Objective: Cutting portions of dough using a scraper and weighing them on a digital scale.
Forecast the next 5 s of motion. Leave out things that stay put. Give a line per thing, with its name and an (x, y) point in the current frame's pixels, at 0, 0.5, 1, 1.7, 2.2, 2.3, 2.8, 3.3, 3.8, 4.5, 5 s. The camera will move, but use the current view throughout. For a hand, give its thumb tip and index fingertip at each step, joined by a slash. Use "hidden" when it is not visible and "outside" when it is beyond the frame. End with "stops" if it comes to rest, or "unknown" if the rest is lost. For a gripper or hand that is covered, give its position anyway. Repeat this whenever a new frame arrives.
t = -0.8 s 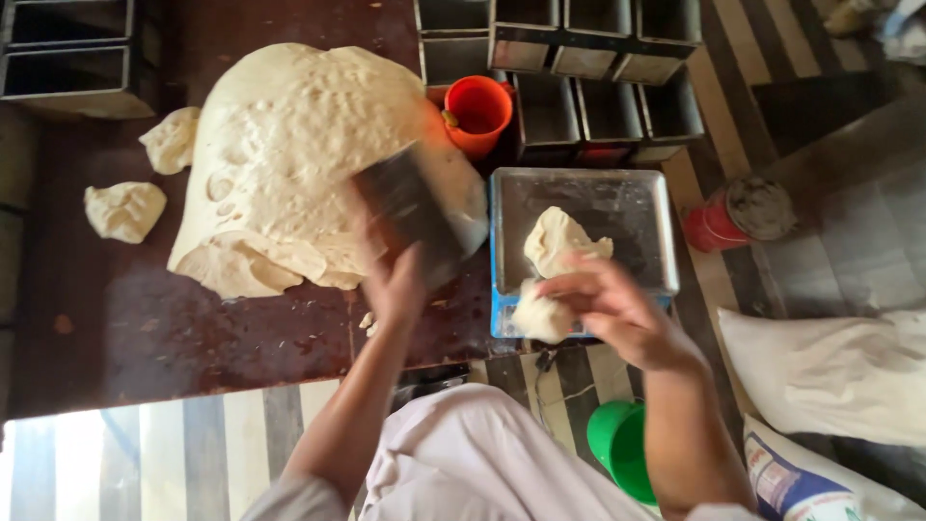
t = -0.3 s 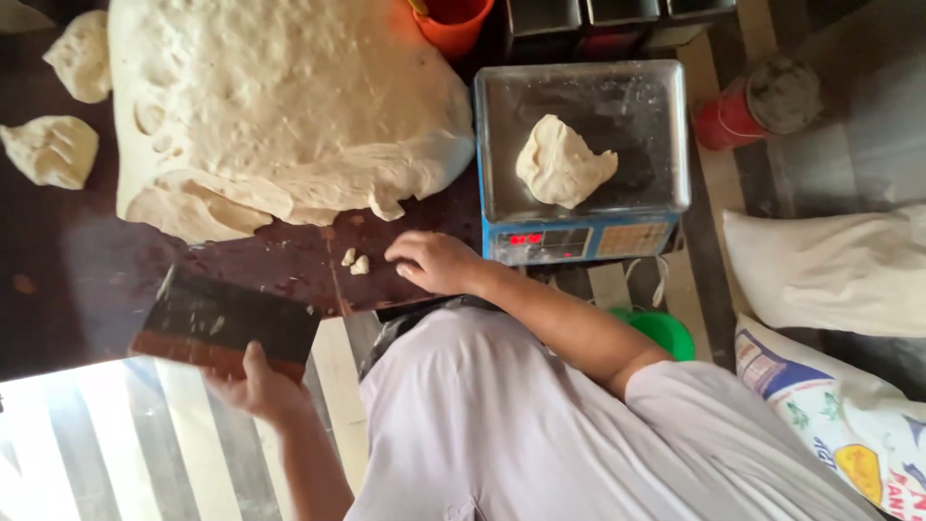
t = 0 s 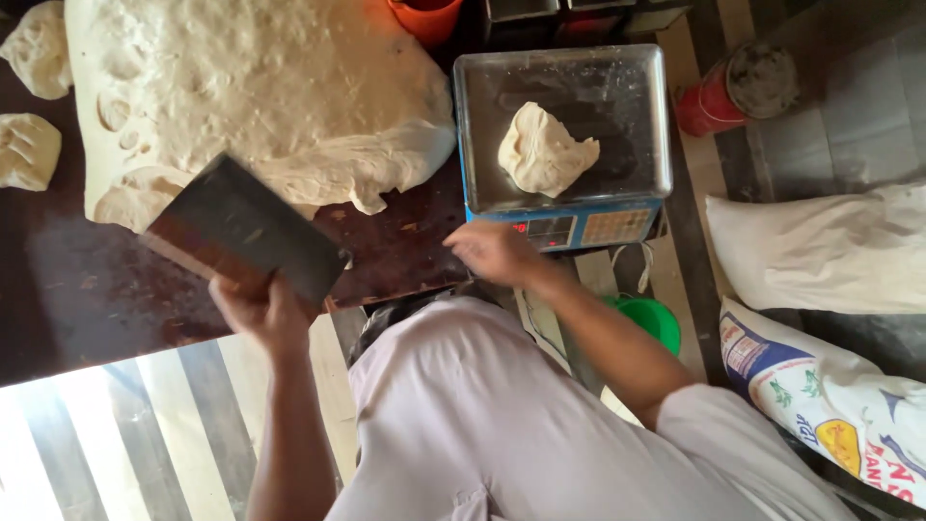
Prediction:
metal dough scraper with wooden handle: (246, 239) (548, 189) (563, 103) (261, 302) (269, 264) (274, 258) (231, 273) (221, 266) (237, 269) (204, 323) (132, 295)
rounded dough portion: (544, 151) (568, 155) (554, 142) (554, 142) (554, 142) (554, 142) (554, 142) (554, 142) (532, 144) outside hidden
thin dough trimming: hidden hidden (626, 175) (378, 193) (383, 211) stops
tiny dough scraps: (344, 255) (344, 255) (344, 255) (344, 255) (344, 255) (344, 255) (315, 253) hidden hidden hidden hidden
left hand: (275, 278)/(235, 270) (535, 211)/(513, 147) (552, 129)/(517, 70) (283, 326)/(218, 318) (294, 302)/(241, 284) (288, 293)/(249, 270) (237, 316)/(206, 276) (210, 301)/(195, 259) (224, 309)/(214, 263) (201, 370)/(179, 329) (138, 336)/(114, 330)
right hand: (465, 250)/(455, 238) (599, 169)/(595, 150) (653, 182)/(646, 169) (385, 244)/(363, 216) (552, 141)/(557, 125) (477, 190)/(473, 185) (319, 257)/(321, 252) (494, 165)/(505, 159) (531, 151)/(550, 131) outside (228, 65)/(238, 21)

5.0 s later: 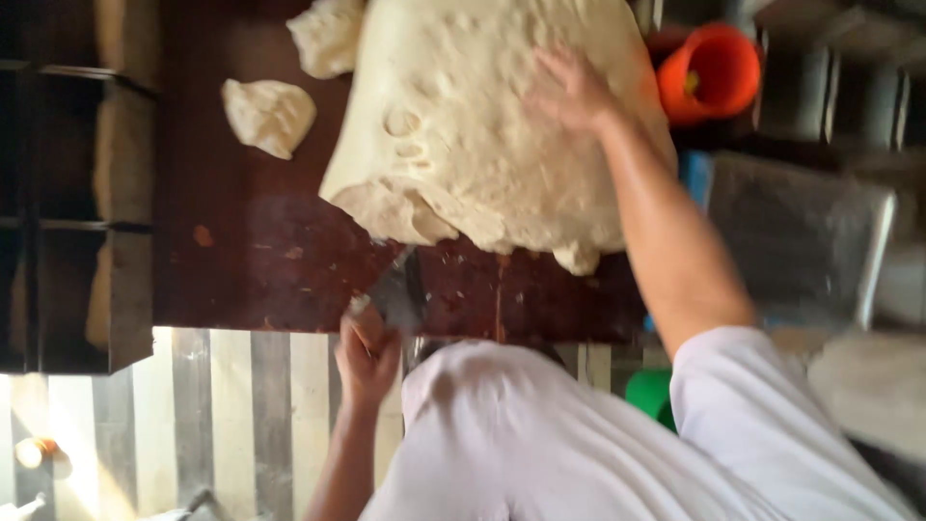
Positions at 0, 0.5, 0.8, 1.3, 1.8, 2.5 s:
metal dough scraper with wooden handle: (394, 294) (463, 251) (598, 240) (617, 245) (602, 214) (611, 269)
elongated dough chunk: hidden (572, 237) (585, 242) (578, 277) (583, 264) (574, 320)
left hand: (394, 335)/(376, 324) (444, 280)/(441, 258) (554, 250)/(570, 234) (600, 253)/(612, 247) (590, 238)/(584, 206) (590, 281)/(612, 250)
right hand: (529, 96)/(546, 54) (638, 210)/(648, 198) (608, 219)/(631, 195) (563, 316)/(567, 307) (575, 304)/(632, 258) (577, 334)/(597, 308)

